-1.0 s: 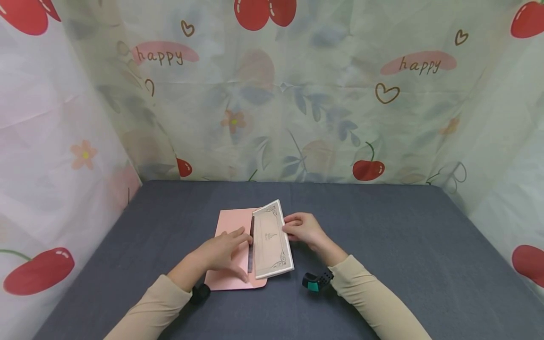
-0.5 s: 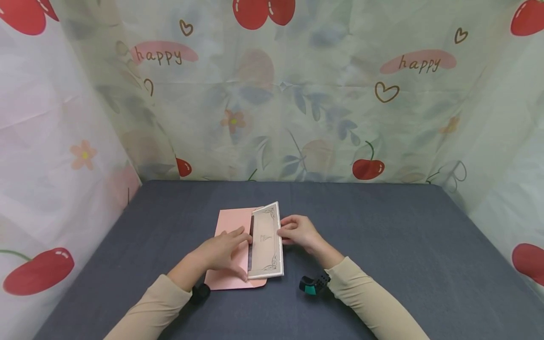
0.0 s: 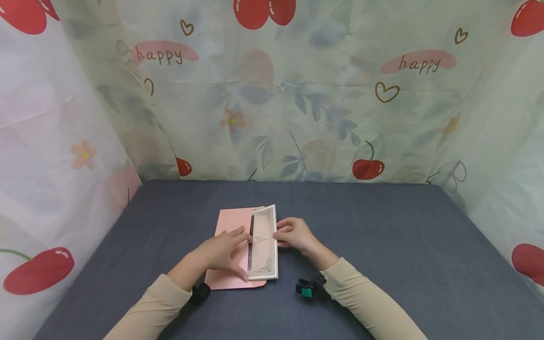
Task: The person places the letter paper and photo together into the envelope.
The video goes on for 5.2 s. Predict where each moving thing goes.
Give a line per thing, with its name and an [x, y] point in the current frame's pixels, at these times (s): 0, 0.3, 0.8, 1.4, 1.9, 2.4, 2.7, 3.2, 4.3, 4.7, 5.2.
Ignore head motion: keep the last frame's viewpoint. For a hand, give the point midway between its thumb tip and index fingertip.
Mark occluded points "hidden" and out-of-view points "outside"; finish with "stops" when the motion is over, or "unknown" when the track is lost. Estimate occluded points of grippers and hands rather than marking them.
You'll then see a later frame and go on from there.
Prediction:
cream letter paper with photo: [263, 243] [261, 244] [259, 244] [258, 245] [258, 245] [257, 246] [256, 246] [255, 245] [252, 246] stops
right hand: [274, 229] [271, 231] [268, 231] [267, 230] [266, 228] [264, 228] [262, 229] [260, 229] [257, 228] stops

